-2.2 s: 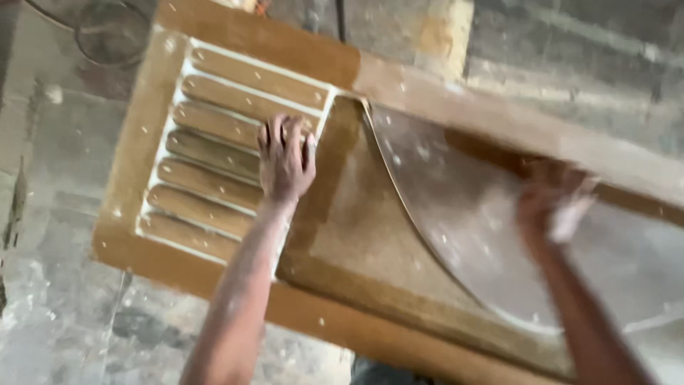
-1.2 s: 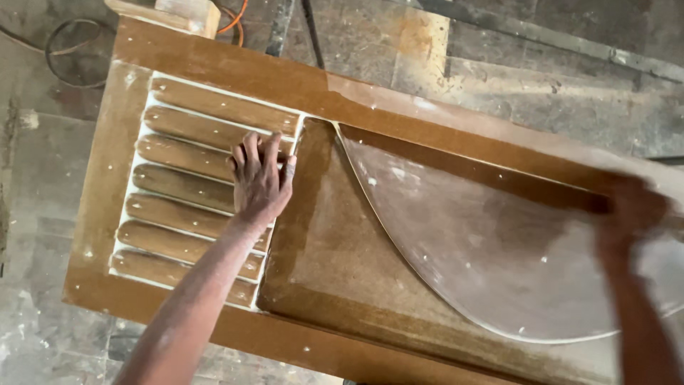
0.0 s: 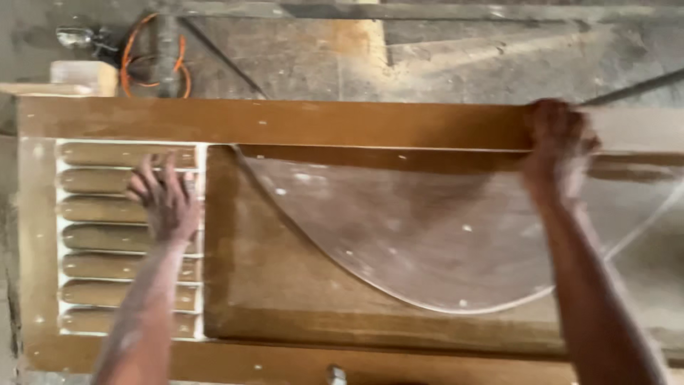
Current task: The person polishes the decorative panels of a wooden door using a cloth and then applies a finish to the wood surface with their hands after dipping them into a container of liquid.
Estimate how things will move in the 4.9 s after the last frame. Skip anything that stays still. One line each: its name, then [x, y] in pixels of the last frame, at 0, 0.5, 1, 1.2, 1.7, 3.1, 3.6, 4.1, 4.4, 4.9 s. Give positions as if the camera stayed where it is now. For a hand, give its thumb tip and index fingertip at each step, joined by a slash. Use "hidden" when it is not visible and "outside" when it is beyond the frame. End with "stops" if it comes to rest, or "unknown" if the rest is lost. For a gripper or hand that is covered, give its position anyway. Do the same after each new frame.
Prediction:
small brown stained polishing cloth: [562, 122] [528, 137] [500, 150] [561, 170] outside [563, 296] [652, 235] [507, 317] [390, 303] [490, 327]
left hand: [193, 173]/[177, 157] [364, 216]/[360, 186] [370, 215]/[362, 186] [367, 216]/[359, 185] [365, 207]/[354, 179] [365, 201]/[353, 178] [364, 270]/[359, 253] [347, 280]/[339, 262] [307, 280]/[298, 262] [237, 268]/[227, 248]
right hand: [551, 144]/[537, 106] outside [492, 172]/[475, 143] [544, 184]/[537, 158] [669, 226]/[672, 194] [535, 316]/[549, 288] [646, 253]/[634, 239] [486, 338]/[487, 316] [382, 333]/[373, 301] [480, 344]/[471, 322]

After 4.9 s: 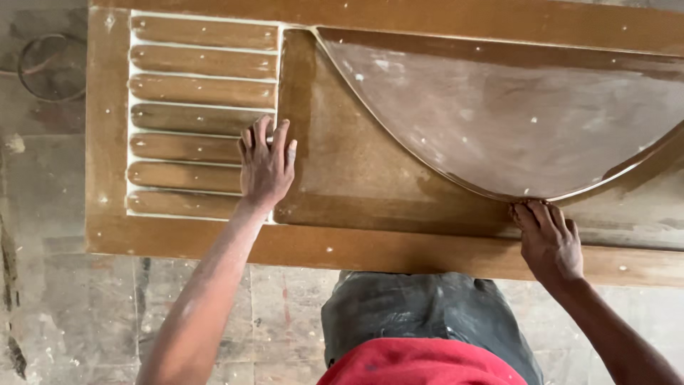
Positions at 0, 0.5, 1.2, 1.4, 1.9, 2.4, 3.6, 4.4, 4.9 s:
small brown stained polishing cloth: [534, 210] [403, 142] [430, 183] [384, 132] [350, 82] [419, 156] outside [487, 180] [341, 72]
left hand: [293, 143]/[285, 122] [283, 135]/[273, 120] [279, 133]/[262, 106] [277, 130]/[262, 108] [274, 133]/[261, 112] [278, 126]/[265, 104] [363, 154]/[355, 132] [351, 144]/[341, 129] [295, 112]/[284, 95]
right hand: [522, 228]/[516, 207] [392, 160]/[389, 134] [420, 199]/[415, 177] [381, 158]/[364, 131] [347, 112]/[331, 80] [412, 180]/[404, 152] [667, 127]/outside [472, 214]/[472, 173] [323, 102]/[328, 65]

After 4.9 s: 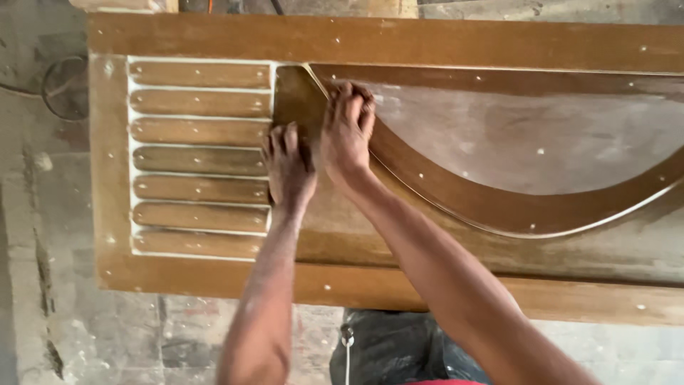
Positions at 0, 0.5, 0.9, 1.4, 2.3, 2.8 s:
small brown stained polishing cloth: [352, 98] [430, 167] [643, 164] outside [365, 87] [599, 148]
left hand: [305, 141]/[294, 124] [302, 139]/[293, 124] [350, 142]/[342, 121] [366, 148]/[354, 129] [346, 137]/[330, 122] [372, 150]/[362, 128]
right hand: [334, 129]/[338, 91] [402, 196]/[411, 157] [635, 185]/[652, 139] outside [367, 132]/[345, 88] [580, 177]/[589, 131]

